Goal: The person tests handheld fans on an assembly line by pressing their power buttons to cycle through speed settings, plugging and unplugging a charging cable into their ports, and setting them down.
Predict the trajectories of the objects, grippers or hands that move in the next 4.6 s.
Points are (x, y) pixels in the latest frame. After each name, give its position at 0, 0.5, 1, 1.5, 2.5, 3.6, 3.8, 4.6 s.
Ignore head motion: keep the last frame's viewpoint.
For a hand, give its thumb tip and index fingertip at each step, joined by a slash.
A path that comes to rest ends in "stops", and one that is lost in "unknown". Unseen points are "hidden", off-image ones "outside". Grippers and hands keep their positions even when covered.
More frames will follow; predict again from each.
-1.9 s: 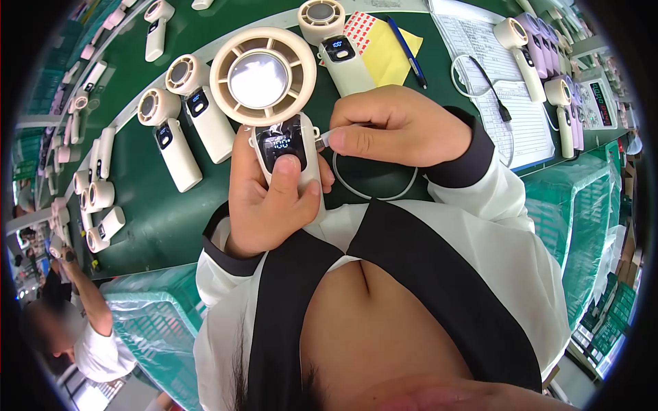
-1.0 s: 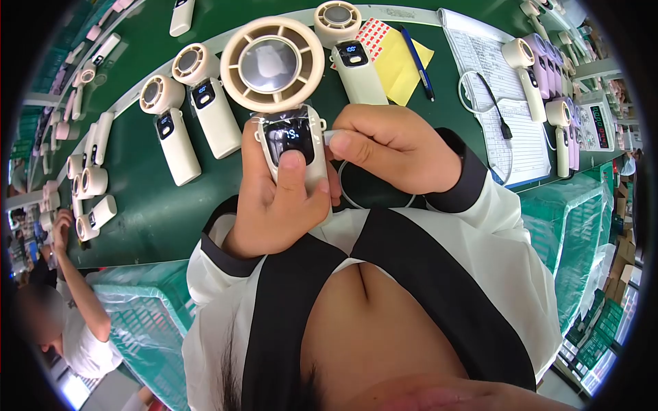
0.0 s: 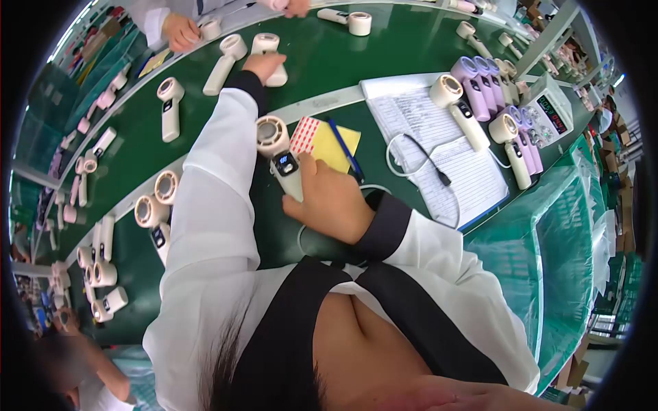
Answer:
cream handheld fan: (269, 59) (345, 58) stops
cream handheld fan: (285, 163) (293, 139) (150, 284) (113, 360) (251, 249) (235, 244) (237, 244) (299, 60)
light gray charging cable: (301, 238) (303, 253) (305, 265) (307, 265) (292, 286) (304, 287) (303, 286) (351, 210)
left hand: (283, 61)/(280, 61) (275, 143)/(276, 138) (184, 286)/(148, 258) (81, 372)/(118, 334) (260, 262)/(249, 241) (255, 256)/(250, 234) (261, 254)/(256, 231) (312, 58)/(300, 65)
right hand: (293, 198)/(308, 164) (294, 178)/(305, 149) (302, 176)/(301, 176) (293, 179)/(288, 184) (286, 173)/(275, 194) (273, 241)/(292, 249) (270, 243)/(290, 248) (284, 246)/(295, 241)

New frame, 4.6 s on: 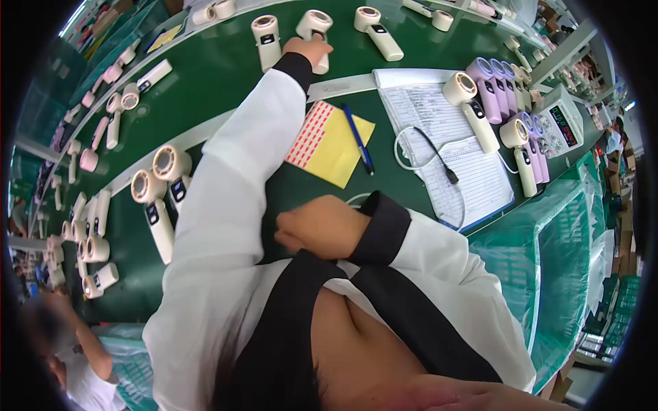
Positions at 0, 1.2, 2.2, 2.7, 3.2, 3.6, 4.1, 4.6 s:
cream handheld fan: (317, 41) (388, 39) stops
cream handheld fan: (177, 183) (168, 198) (87, 368) (242, 243) (274, 234) (273, 222) (226, 229) (235, 221)
light gray charging cable: (357, 198) (310, 261) (296, 256) (273, 259) (283, 269) (290, 276) stops
left hand: (330, 42)/(317, 47) (188, 227)/(191, 202) (120, 409)/(56, 337) (228, 248)/(254, 214) (261, 266)/(244, 238) (278, 267)/(280, 232) (243, 254)/(244, 212) (255, 244)/(245, 214)
right hand: (284, 230)/(296, 225) (290, 222)/(301, 213) (290, 197)/(291, 195) (275, 191)/(258, 163) (305, 154)/(283, 157) (304, 167)/(286, 151) (274, 230)/(276, 233) (269, 228)/(276, 235)

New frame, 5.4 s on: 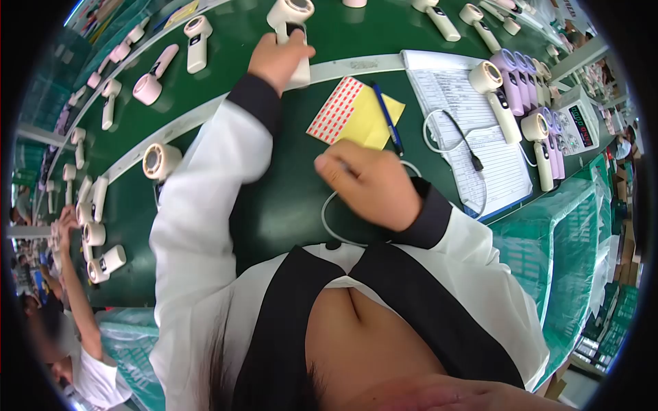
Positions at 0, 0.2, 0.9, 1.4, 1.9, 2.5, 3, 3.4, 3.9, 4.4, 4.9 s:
cream handheld fan: (294, 37) (293, 19) (410, 13) stops
cream handheld fan: (160, 177) (160, 177) (163, 193) (86, 309) (89, 361) (122, 335) (275, 225) (311, 225) (255, 200) (264, 211) (266, 214)
light gray charging cable: (329, 228) (411, 163) (334, 234) (334, 237) (338, 244) (339, 244) (325, 258) (320, 245) (314, 227) (309, 233) (308, 236)
left hand: (304, 43)/(296, 46) (306, 18)/(293, 24) (162, 215)/(152, 208) (127, 291)/(69, 254) (131, 402)/(62, 328) (175, 376)/(117, 289) (282, 253)/(294, 217) (305, 261)/(305, 230) (275, 228)/(279, 194) (283, 238)/(284, 204) (283, 234)/(285, 206)
right hand: (327, 169)/(335, 172) (328, 174)/(339, 173) (318, 198)/(330, 195) (315, 203)/(328, 200) (313, 205)/(328, 202) (315, 203)/(326, 201) (318, 167)/(308, 153) (341, 140)/(306, 148) (328, 186)/(320, 191) (315, 218)/(322, 225) (305, 219)/(311, 226)

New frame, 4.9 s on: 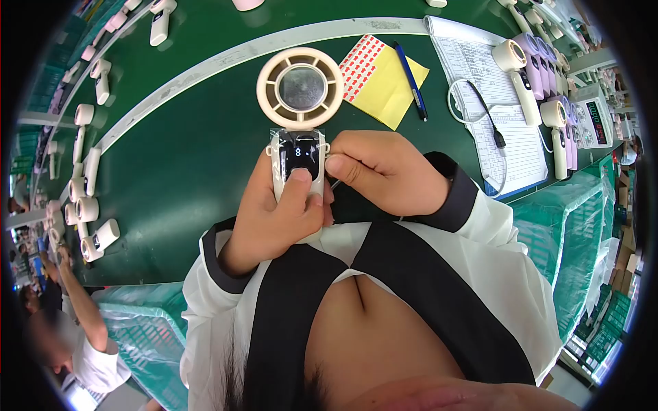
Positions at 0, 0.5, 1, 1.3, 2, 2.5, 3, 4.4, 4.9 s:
cream handheld fan: (299, 147) (401, 38) outside outside stops
pink handheld fan: (248, 3) (248, 3) (248, 3) (248, 3) (248, 3) (248, 3) (248, 3) outside (251, 123)
light gray charging cable: (335, 185) (385, 164) (394, 160) (399, 158) (287, 161) (604, 190) (500, 332) (370, 152) (356, 168)
left hand: (306, 182)/(311, 152) (333, 118)/(338, 91) outside (411, 14)/(412, 9) unknown
right hand: (334, 165)/(339, 175) (381, 128)/(378, 141) (383, 138)/(385, 139) (419, 118)/(413, 109) unknown

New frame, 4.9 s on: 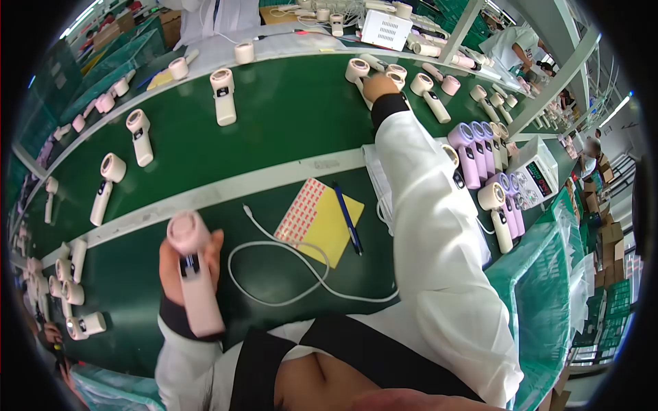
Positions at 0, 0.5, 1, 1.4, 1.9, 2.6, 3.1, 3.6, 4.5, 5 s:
cream handheld fan: (364, 81) (347, 78) (247, 217) (236, 222) (157, 270) (98, 291) stops
pink handheld fan: (194, 269) (194, 270) (177, 267) (182, 274) (221, 310) (204, 313) (210, 285) (197, 277) (187, 275) (187, 283)
cream handheld fan: (223, 95) (223, 95) (223, 95) (223, 95) (223, 95) (223, 95) (223, 95) (282, 79) (186, 299) (204, 279)
left hand: (174, 231)/(198, 219) (181, 260)/(209, 248) (177, 270)/(185, 245) (179, 280)/(189, 259) (201, 328)/(224, 304) (203, 327)/(221, 295) (213, 310)/(219, 271) (197, 297)/(201, 261) (191, 307)/(189, 263) (190, 312)/(186, 270)
right hand: (345, 96)/(348, 99) (350, 97)/(345, 98) (267, 220)/(255, 215) (254, 231)/(251, 224) (182, 273)/(186, 264) (302, 223)/(304, 223) (324, 228)/(323, 230) (287, 87)/(301, 84) (240, 295)/(222, 271) (254, 279)/(238, 257)

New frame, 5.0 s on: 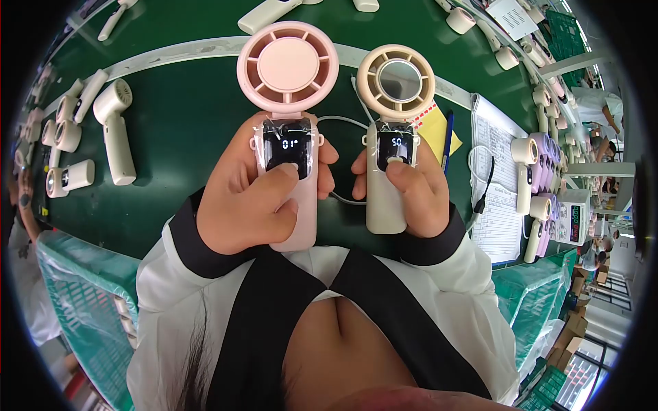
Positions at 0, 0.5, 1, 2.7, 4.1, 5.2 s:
pink handheld fan: (288, 141) (281, 141) (280, 142) (277, 145) (273, 116) (273, 116)
cream handheld fan: (394, 142) (398, 143) (391, 144) (410, 140) (202, 108) (216, 109)
left hand: (285, 183)/(307, 122) (277, 184)/(303, 117) (277, 185)/(304, 120) (268, 193)/(302, 123) (225, 165)/(231, 79) (227, 169)/(224, 70)
right hand: (391, 171)/(375, 137) (389, 172)/(378, 140) (388, 174)/(374, 143) (392, 168)/(381, 139) (434, 130)/(413, 132) (422, 132)/(408, 138)

